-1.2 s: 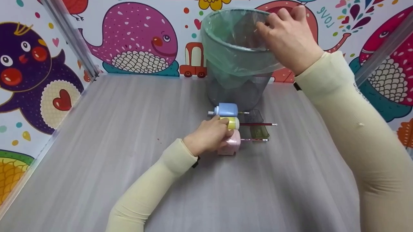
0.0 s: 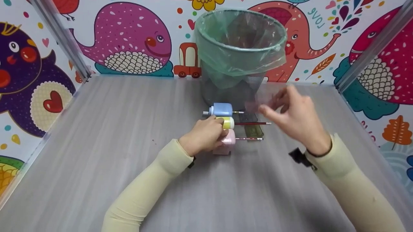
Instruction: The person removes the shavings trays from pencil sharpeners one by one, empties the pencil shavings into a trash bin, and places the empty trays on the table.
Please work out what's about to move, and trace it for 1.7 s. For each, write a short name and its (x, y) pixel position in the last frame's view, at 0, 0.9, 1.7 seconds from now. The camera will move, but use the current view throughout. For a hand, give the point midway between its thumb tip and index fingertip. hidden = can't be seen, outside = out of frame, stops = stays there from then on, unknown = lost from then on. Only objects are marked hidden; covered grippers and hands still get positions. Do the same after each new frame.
translucent pink shavings tray: (260, 106) (260, 151) (253, 148)
right hand: (266, 106) (264, 160) (255, 161)

